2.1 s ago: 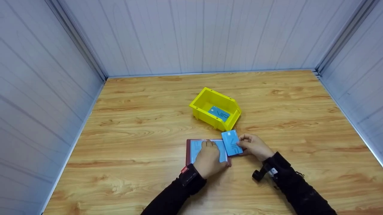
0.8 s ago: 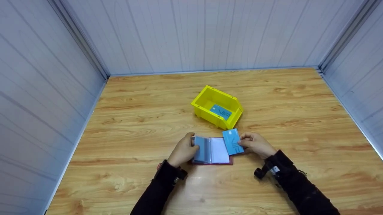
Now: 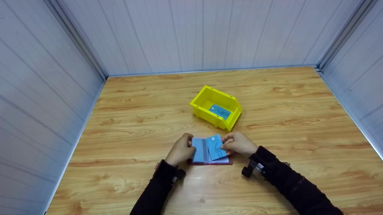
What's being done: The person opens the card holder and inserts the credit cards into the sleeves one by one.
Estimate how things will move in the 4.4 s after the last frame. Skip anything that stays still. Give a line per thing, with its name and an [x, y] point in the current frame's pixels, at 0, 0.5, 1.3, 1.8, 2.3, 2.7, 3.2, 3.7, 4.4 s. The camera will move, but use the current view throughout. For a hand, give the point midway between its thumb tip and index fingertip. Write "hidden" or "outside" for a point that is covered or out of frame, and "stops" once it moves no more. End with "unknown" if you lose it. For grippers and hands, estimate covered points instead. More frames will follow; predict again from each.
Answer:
blue credit card: [216, 147] [214, 148] [218, 150] [213, 148] [210, 148] [205, 149] [202, 149] stops
right hand: [219, 145] [218, 147] [220, 148] [216, 146] [214, 145] [211, 147] [209, 145] [208, 148] [212, 147]

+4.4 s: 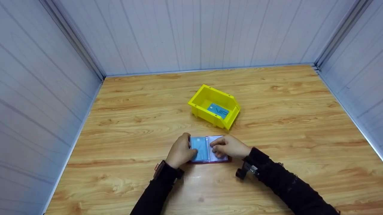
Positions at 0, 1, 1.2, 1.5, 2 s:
left hand: [191, 143] [202, 148] stops
right hand: [210, 146] [227, 110] [224, 105] [219, 106] [218, 112]

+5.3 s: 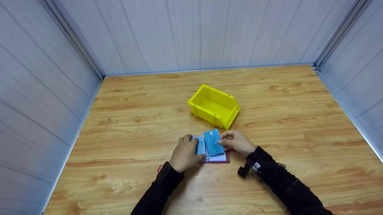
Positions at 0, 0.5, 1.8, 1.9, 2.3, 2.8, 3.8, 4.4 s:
blue credit card: [214, 143] [215, 141] [200, 140] [198, 141] [200, 143] [201, 144] [205, 149] [212, 148]
left hand: [200, 146] [206, 135] [193, 131] [192, 132] [194, 134] [195, 136] [198, 141] [204, 140]
right hand: [217, 140] [219, 139] [222, 142] stops

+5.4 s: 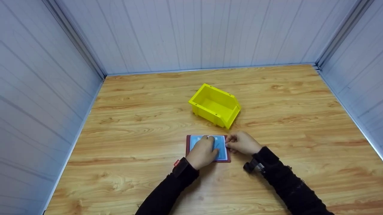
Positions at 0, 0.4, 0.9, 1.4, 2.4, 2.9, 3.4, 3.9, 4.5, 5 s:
red card holder: [208, 149] [209, 149] [208, 149] [209, 149] [213, 148] [218, 149] stops
left hand: [214, 145] [214, 144] [200, 137] [193, 139] [201, 134] [211, 140] [218, 145] [221, 150] [218, 148] [213, 146]

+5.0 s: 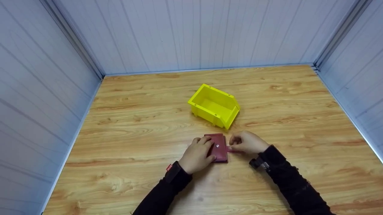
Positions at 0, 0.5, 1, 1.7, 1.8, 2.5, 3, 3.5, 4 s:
right hand: [229, 147] [237, 149] [227, 144] [217, 146] [216, 146] [217, 144] stops

